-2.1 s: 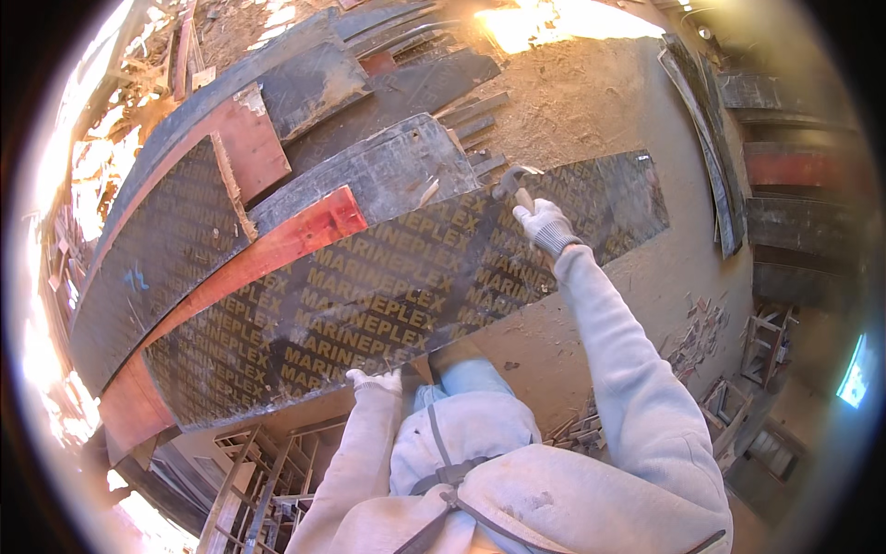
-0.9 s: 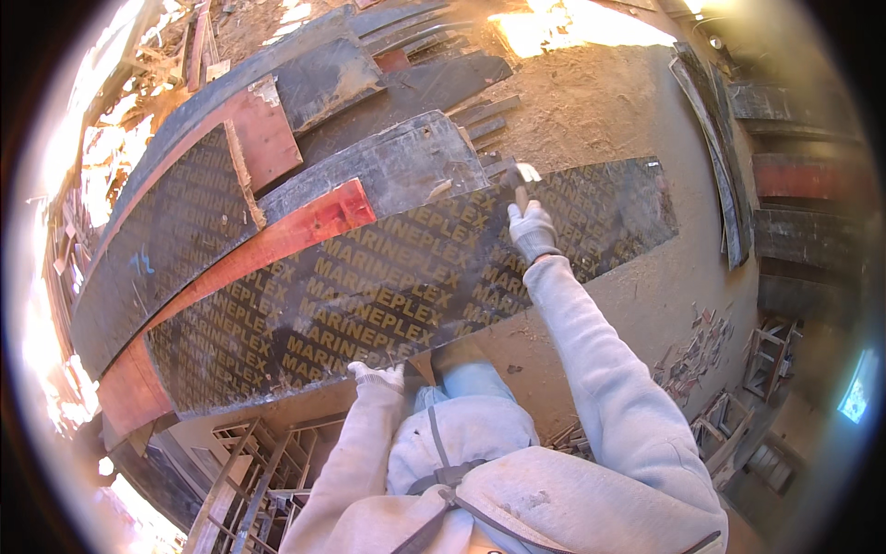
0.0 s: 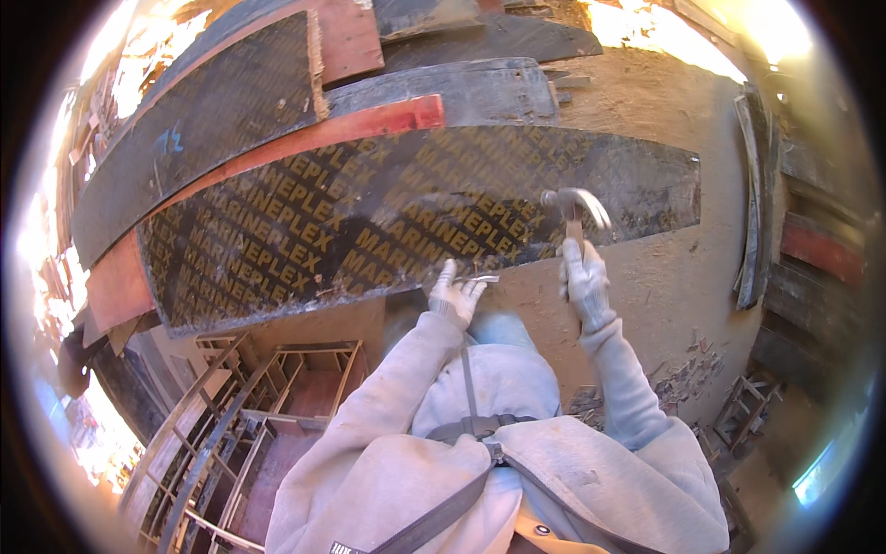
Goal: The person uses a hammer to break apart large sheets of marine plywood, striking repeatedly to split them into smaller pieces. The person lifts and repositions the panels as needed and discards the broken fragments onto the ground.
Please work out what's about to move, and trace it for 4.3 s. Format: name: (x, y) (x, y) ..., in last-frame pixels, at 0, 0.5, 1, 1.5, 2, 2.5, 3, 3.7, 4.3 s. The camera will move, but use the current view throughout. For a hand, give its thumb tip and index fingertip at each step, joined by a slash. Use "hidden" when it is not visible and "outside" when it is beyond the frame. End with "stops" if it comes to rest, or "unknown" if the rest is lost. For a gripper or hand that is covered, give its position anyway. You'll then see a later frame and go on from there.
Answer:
black Marineplex plywood sheet: (408, 208) (403, 199) (386, 191) (404, 111) (446, 63) (501, 99) (504, 93) (511, 100) (531, 109)
claw hammer with wooden handle: (574, 233) (529, 274) (569, 275) (558, 226) (561, 206) (601, 220) (602, 197) (594, 202) (589, 200)
left hand: (445, 259)/(461, 266) (364, 259)/(388, 261) (369, 245)/(392, 236) (390, 160)/(394, 163) (478, 128)/(464, 144) (524, 152)/(500, 172) (525, 153)/(501, 177) (521, 157)/(514, 184) (517, 152)/(515, 173)
right hand: (567, 244)/(562, 257) (523, 291)/(538, 280) (558, 289)/(573, 280) (565, 233)/(565, 219) (568, 203)/(567, 196) (609, 218)/(609, 210) (615, 197)/(615, 192) (604, 194)/(604, 189) (595, 198)/(594, 194)

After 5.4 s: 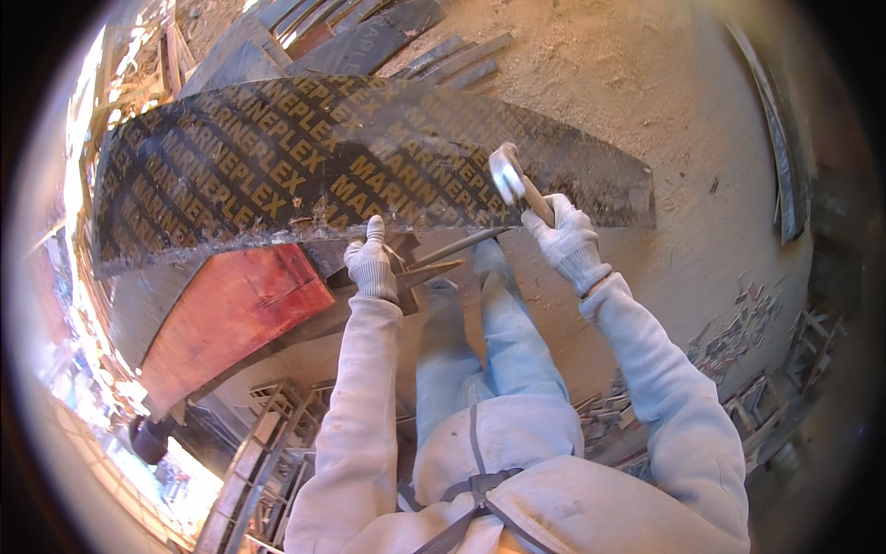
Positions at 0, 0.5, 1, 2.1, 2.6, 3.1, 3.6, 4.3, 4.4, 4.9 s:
black Marineplex plywood sheet: (367, 157) (353, 158) (350, 158) (363, 163) (362, 161) (389, 168) (395, 198) (356, 158) (357, 162) (374, 162)
claw hammer with wooden handle: (533, 197) (517, 229) (520, 161) (512, 210) (534, 222) (513, 243) (515, 253) (393, 259) (419, 256) (465, 250)
left hand: (374, 215)/(375, 240) (380, 213)/(381, 239) (382, 213)/(384, 237) (381, 221)/(376, 240) (385, 224)/(384, 244) (387, 224)/(385, 240) (440, 269)/(428, 267) (341, 264)/(379, 241) (346, 256)/(381, 239) (372, 242)/(394, 240)
right hand: (524, 213)/(540, 208) (512, 231)/(541, 239) (533, 175)/(536, 208) (518, 188)/(522, 232) (532, 234)/(513, 265) (521, 253)/(503, 279) (518, 270)/(511, 291) (421, 271)/(417, 257) (447, 270)/(445, 256) (472, 255)/(475, 249)

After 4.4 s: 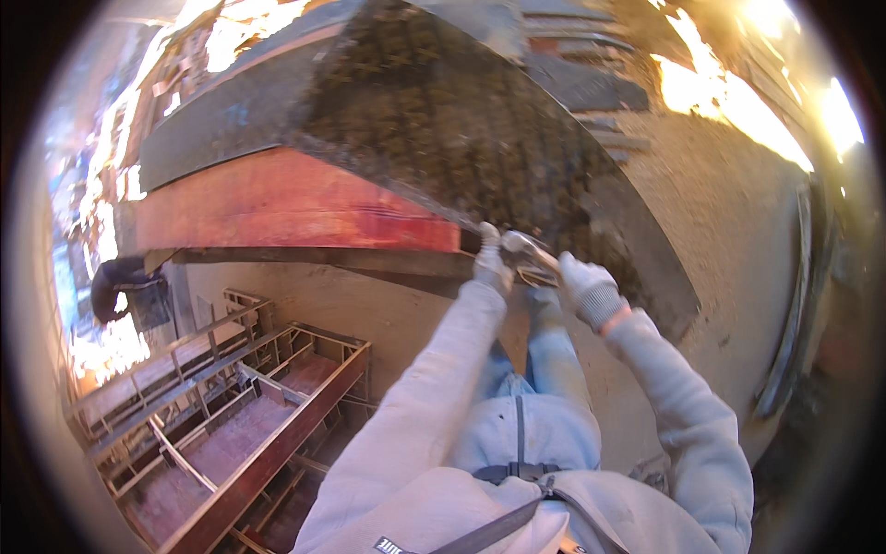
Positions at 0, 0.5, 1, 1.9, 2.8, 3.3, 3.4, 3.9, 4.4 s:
black Marineplex plywood sheet: (505, 159) (510, 168) (517, 178) (527, 187) (531, 190) (520, 199) (516, 194) (516, 194) (524, 192)
claw hammer with wooden handle: (547, 260) (563, 279) (561, 273) (565, 319) (560, 296) (603, 285) (612, 252) (573, 166) (578, 142)
left hand: (481, 223)/(510, 229) (496, 227)/(504, 239) (489, 228)/(506, 233) (499, 228)/(508, 231) (504, 238)/(507, 240) (484, 258)/(495, 263) (441, 258)/(457, 260) (290, 162)/(299, 157) (346, 115)/(350, 137)
right hand: (562, 284)/(567, 272) (566, 286)/(572, 282) (569, 280)/(576, 270) (566, 321)/(579, 322) (565, 303)/(559, 313) (603, 292)/(591, 298) (611, 264)/(597, 270) (589, 176)/(568, 148) (548, 133)/(574, 133)

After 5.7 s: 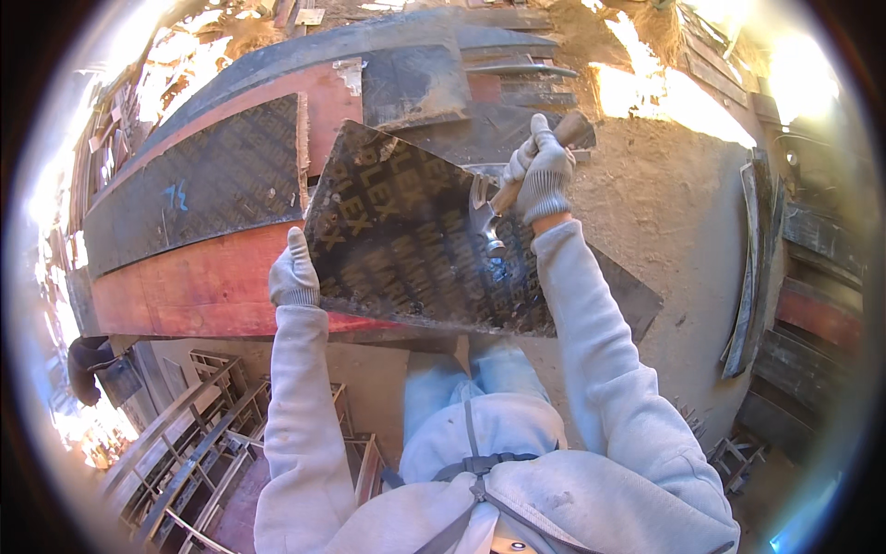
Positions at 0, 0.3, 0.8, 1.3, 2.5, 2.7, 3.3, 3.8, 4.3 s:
black Marineplex plywood sheet: (464, 256) (467, 252) (471, 252) (481, 231) (504, 242) (499, 248) (492, 260) (500, 266) (480, 219)
claw hammer with wooden handle: (509, 191) (492, 154) (514, 185) (518, 209) (384, 162) (400, 147) (380, 150) (375, 161) (361, 184)
left hand: (295, 228)/(305, 248) (297, 233)/(302, 243) (306, 233)/(316, 246) (312, 234)/(329, 247) (323, 236)/(342, 246) (322, 236)/(340, 247) (316, 239)/(336, 258) (317, 236)/(342, 255) (325, 255)/(330, 262)
right hand: (533, 118)/(533, 149) (447, 100)/(457, 111) (488, 125)/(502, 154) (475, 140)/(488, 162) (376, 232)/(396, 221) (393, 216)/(415, 197) (380, 232)/(399, 208) (335, 246)/(355, 239) (279, 227)/(288, 222)

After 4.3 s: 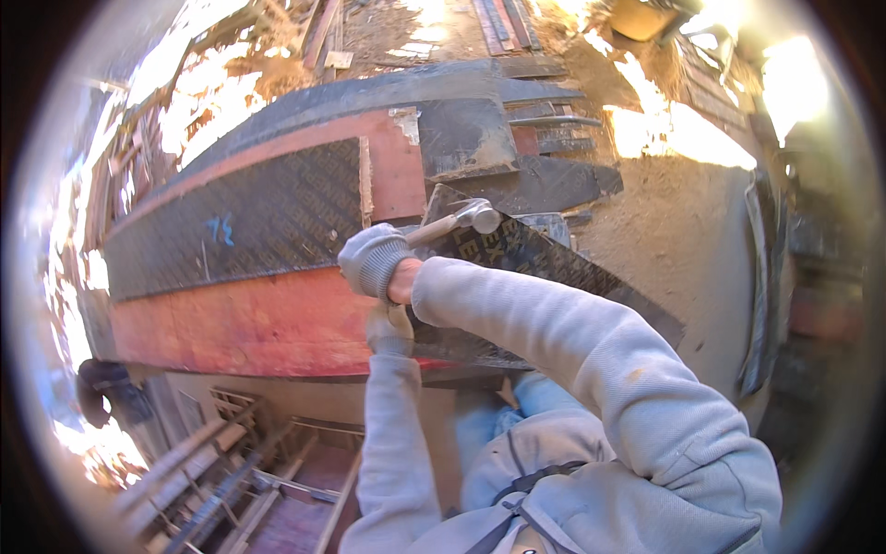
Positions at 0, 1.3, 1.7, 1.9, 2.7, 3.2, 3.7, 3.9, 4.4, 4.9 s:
black Marineplex plywood sheet: (519, 263) (549, 306) (543, 313) (525, 310) (543, 312) (505, 301) (538, 310) (535, 314) (569, 318) (590, 327)
claw hammer with wooden handle: (436, 230) (553, 377) (558, 388) (598, 376) (562, 288) (568, 292) (599, 277) (586, 284) (574, 291) (586, 300)
left hand: (394, 297)/(394, 304) (359, 270)/(375, 272) (360, 266)/(379, 264) (353, 268)/(373, 267) (355, 275)/(379, 283) (365, 279)/(386, 280) (384, 290)/(399, 314) (387, 294)/(407, 310) (417, 305)/(427, 324) (450, 320)/(453, 328)
right hand: (354, 268)/(362, 264) (587, 384)/(573, 385) (578, 410)/(559, 410) (579, 412)/(575, 402) (572, 298)/(541, 305) (568, 288)/(545, 303) (594, 278)/(573, 297) (589, 289)/(566, 304) (578, 298)/(556, 311) (587, 303)/(569, 318)

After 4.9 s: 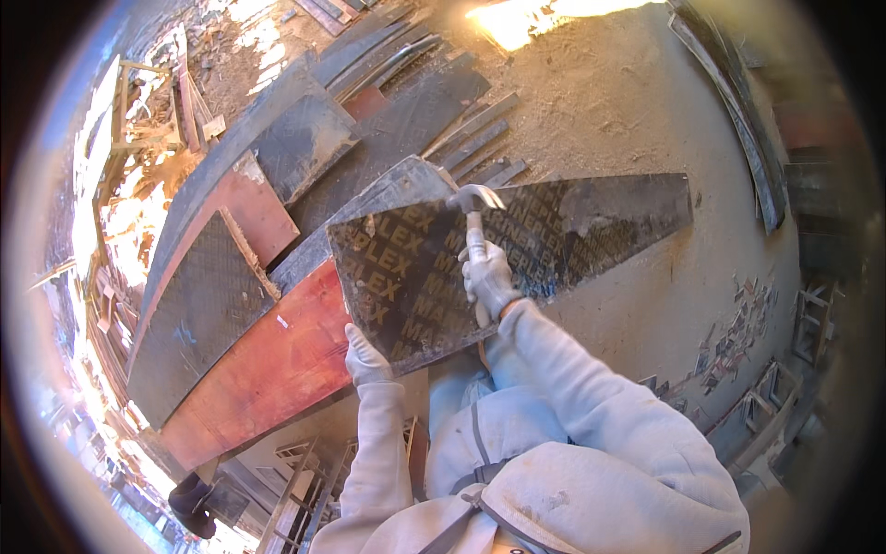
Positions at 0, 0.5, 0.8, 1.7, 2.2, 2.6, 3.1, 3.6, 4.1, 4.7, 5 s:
black Marineplex plywood sheet: (509, 253) (509, 262) (495, 262) (501, 268) (509, 266) (510, 265) (527, 261) (536, 259) (530, 260) (539, 254) (548, 249)
claw hammer with wooden handle: (475, 233) (438, 248) (406, 262) (405, 266) (448, 279) (412, 254) (465, 279) (475, 264) (441, 270) (435, 260) (447, 234)
left hand: (344, 323)/(368, 322) (354, 333)/(378, 339) (356, 334)/(380, 334) (371, 345)/(392, 343) (372, 330)/(397, 334) (381, 332)/(396, 330) (387, 330)/(408, 323) (397, 326)/(413, 320) (397, 325)/(411, 319) (394, 317)/(412, 317) (402, 312)/(413, 318)
right hand: (477, 236)/(466, 261) (453, 261)/(444, 289) (420, 275)/(419, 297) (421, 283)/(421, 308) (430, 286)/(430, 307) (426, 268)/(429, 294) (444, 285)/(449, 298) (469, 289)/(465, 302) (456, 291)/(451, 316) (451, 276)/(455, 297) (454, 244)/(455, 272)

